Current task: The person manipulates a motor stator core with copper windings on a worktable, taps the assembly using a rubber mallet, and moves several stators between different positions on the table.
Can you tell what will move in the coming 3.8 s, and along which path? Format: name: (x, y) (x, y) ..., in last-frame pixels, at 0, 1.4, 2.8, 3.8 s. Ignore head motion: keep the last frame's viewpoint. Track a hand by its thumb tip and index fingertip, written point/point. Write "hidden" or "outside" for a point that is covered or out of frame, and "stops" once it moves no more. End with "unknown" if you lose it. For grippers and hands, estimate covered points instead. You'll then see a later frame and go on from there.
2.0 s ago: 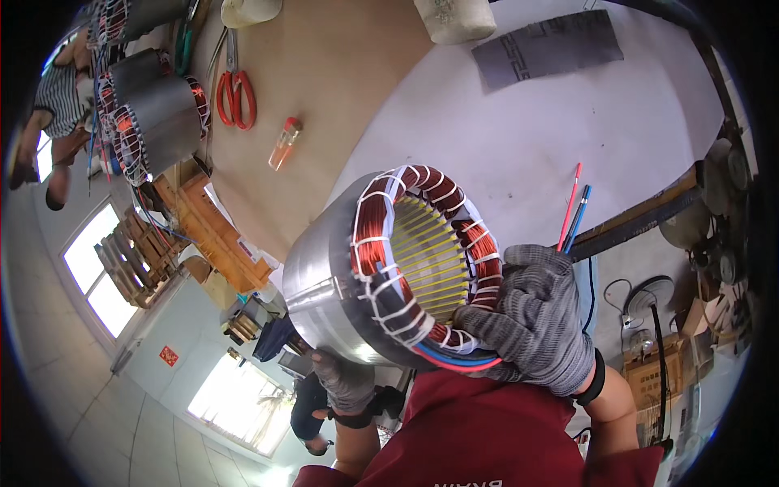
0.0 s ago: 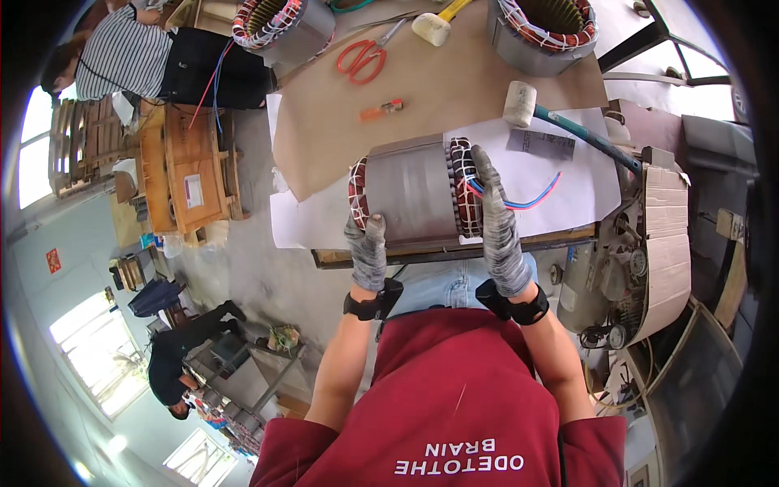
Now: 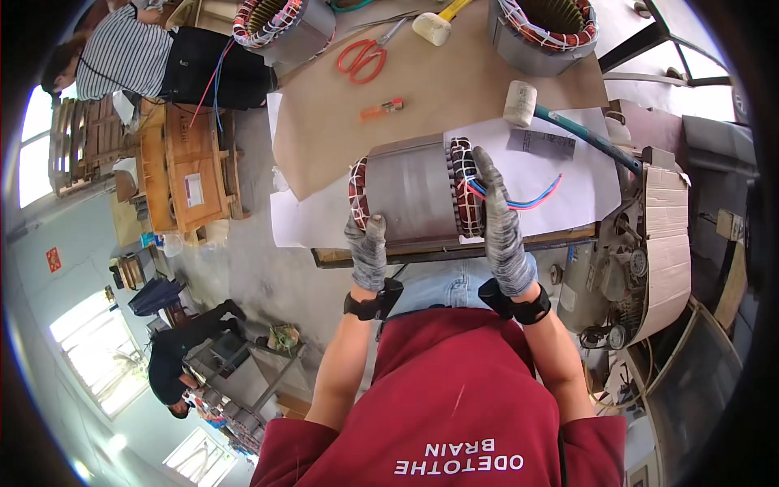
steel stator with copper windings: (414, 191) (416, 169) (412, 187) (421, 193)
left hand: (377, 214)/(370, 199) (343, 181)/(373, 173) (363, 200)/(380, 191) (341, 230)/(337, 193)
right hand: (496, 177)/(478, 154) (455, 221)/(460, 181) (480, 166)/(479, 137) (589, 205)/(575, 185)

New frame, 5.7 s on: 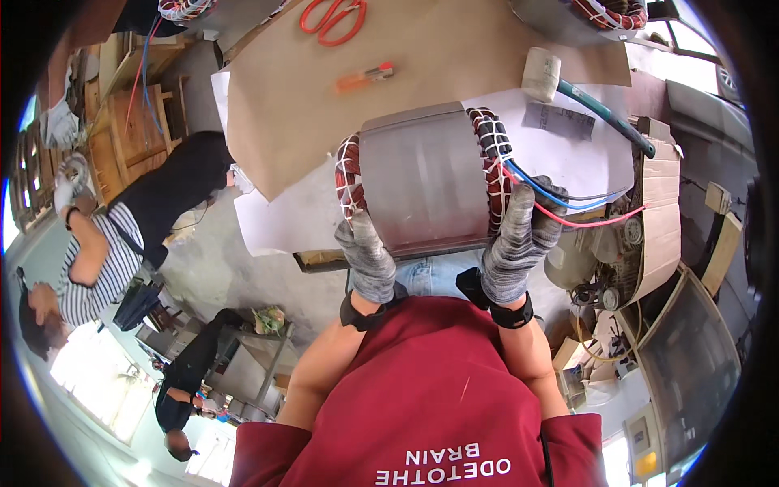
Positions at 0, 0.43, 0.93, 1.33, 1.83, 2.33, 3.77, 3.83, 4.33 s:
steel stator with copper windings: (424, 179) (429, 179) (465, 189) (432, 190) (422, 189) (433, 189) (421, 194) (427, 191) (351, 150)
left hand: (358, 211)/(369, 194) (353, 203)/(355, 175) (329, 210)/(330, 169) (367, 214)/(355, 187) (357, 199)/(378, 192) (350, 218)/(349, 185) (363, 216)/(359, 189) (365, 205)/(365, 179) (299, 172)/(296, 154)
right hand: (521, 187)/(530, 187) (531, 174)/(521, 146) (625, 208)/(604, 187) (621, 197)/(597, 174) (520, 168)/(511, 146) (556, 174)/(517, 155) (455, 251)/(455, 191) (461, 250)/(458, 190) (343, 230)/(317, 202)

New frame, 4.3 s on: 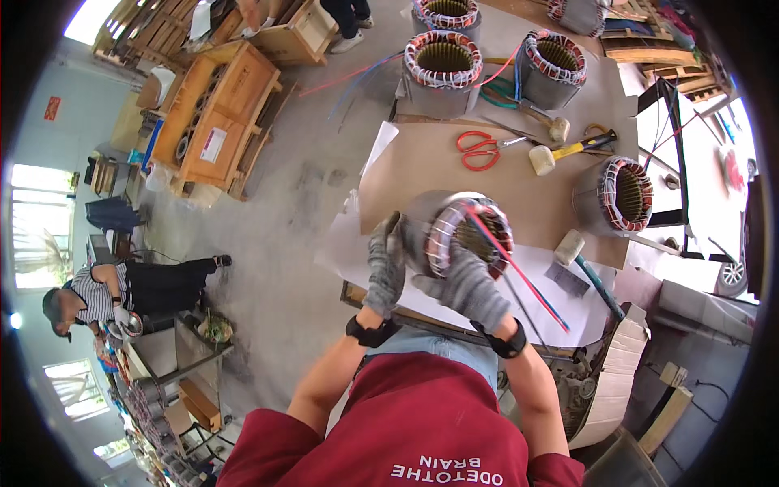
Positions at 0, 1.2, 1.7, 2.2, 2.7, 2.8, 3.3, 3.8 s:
steel stator with copper windings: (456, 235) (411, 218) stops
steel stator with copper windings: (613, 197) (613, 197) (604, 201) (569, 224) (572, 248) (574, 256) (548, 326) (509, 319)
rubber mallet with teal handle: (593, 275) (557, 271) (577, 337) (609, 270) (571, 245) stops
gray sandpaper strip: (567, 280) (544, 270) (569, 335) (602, 261) (597, 225) stops
left hand: (389, 228)/(391, 215) (607, 251)/(624, 215) (587, 243)/(596, 222) (552, 229)/(542, 213) (563, 279)/(552, 257) (563, 282)/(553, 265) (510, 347)/(497, 326) (413, 303)/(420, 302)
right hand: (423, 279)/(421, 252) (552, 281)/(564, 266) (587, 341)/(579, 336) (609, 275)/(616, 267) (594, 248)/(588, 241) (585, 266)/(585, 257) (552, 358)/(555, 342) (546, 370)/(559, 336)

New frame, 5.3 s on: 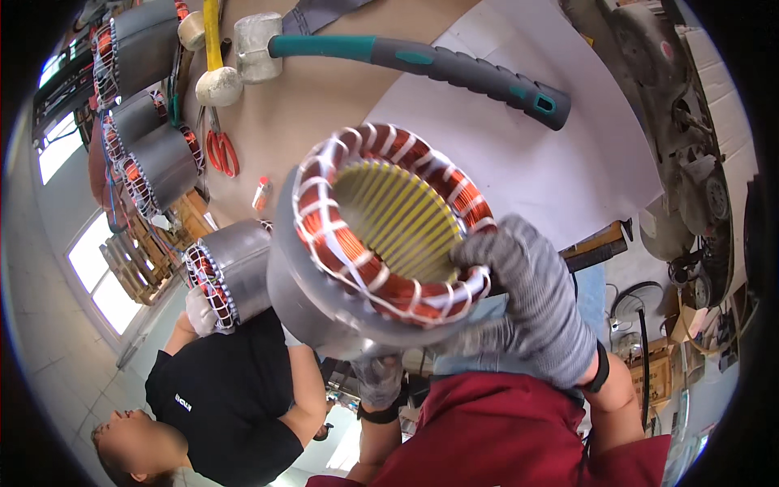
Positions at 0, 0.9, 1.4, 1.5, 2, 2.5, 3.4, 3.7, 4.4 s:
steel stator with copper windings: (380, 243) (393, 261) (374, 249) (362, 237) (353, 213) (395, 206) (350, 228) (361, 253) (336, 266)
left hand: (343, 366)/(358, 315) (382, 363)/(334, 336) (285, 357)/(299, 312) (257, 336)/(264, 289) (256, 294)/(288, 259) (378, 285)/(373, 269) (481, 310)/(451, 265) (465, 313)/(453, 296) (380, 313)/(345, 305)
right hand: (451, 339)/(466, 254) (456, 371)/(475, 280) (517, 256)/(513, 234) (520, 257)/(517, 233) (527, 240)/(522, 224) (525, 252)/(520, 201) (315, 321)/(304, 283) (347, 332)/(327, 306) (412, 338)/(405, 321)

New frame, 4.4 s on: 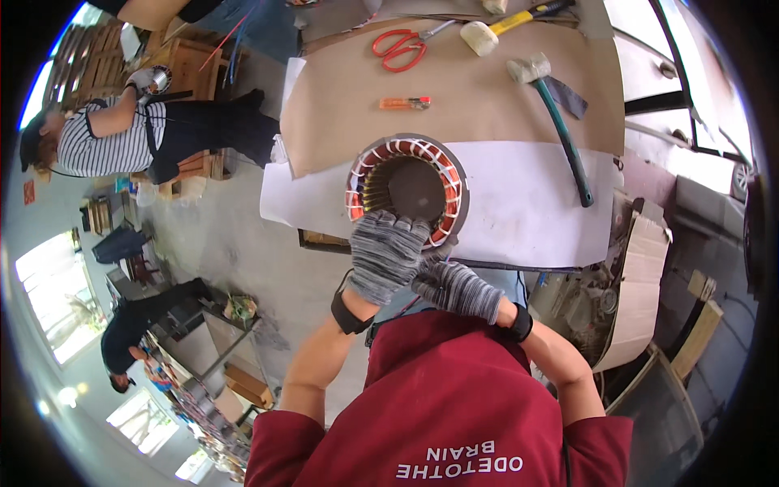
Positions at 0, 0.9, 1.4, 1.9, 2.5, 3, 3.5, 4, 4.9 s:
steel stator with copper windings: (408, 195) (429, 232) (426, 211) (429, 234) (441, 219) (445, 209) (417, 214) (374, 180) (420, 133)
left hand: (429, 249)/(416, 225) (379, 204)/(392, 199) (333, 218)/(348, 196) (334, 229)/(353, 210) unknown
right hand: (421, 289)/(416, 275) (460, 265)/(463, 252) (447, 291)/(466, 256) (445, 333)/(463, 282) (439, 305)/(465, 263) (446, 296)/(469, 249) (459, 304)/(476, 252) (484, 265)/(490, 244) (489, 187)/(477, 173)

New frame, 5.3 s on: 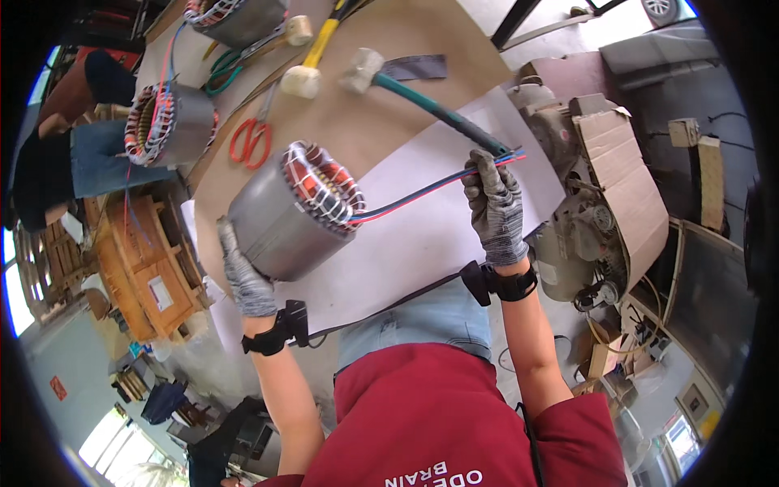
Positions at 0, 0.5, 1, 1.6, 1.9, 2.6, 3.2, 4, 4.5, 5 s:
steel stator with copper windings: (295, 212) (296, 210) (305, 219) (336, 264) (354, 290) (302, 303) (273, 317) (271, 324) stops
red-handled scissors: (253, 136) (253, 136) (253, 136) (253, 136) (253, 136) (253, 136) (253, 136) (253, 136) (251, 135) (310, 94)
orange lighter: (282, 184) (282, 184) (282, 184) (282, 184) (282, 184) (282, 184) (282, 184) (282, 184) (282, 184) (351, 124)
left hand: (219, 224)/(241, 211) (222, 223)/(240, 207) (261, 224)/(280, 222) (335, 310)/(336, 301) (339, 319)/(318, 303) (272, 290)/(267, 281) (263, 335)/(257, 316) (295, 360)/(280, 354) (304, 365)/(285, 359) (256, 382)/(246, 366)
right hand: (486, 161)/(472, 158) (510, 162)/(502, 150) (532, 156)/(537, 127) (408, 260)/(400, 219) (416, 302)/(402, 248) (352, 330)/(325, 306) (329, 363)/(291, 342) (470, 116)/(458, 89) (294, 177)/(253, 154) (329, 119)/(316, 116)

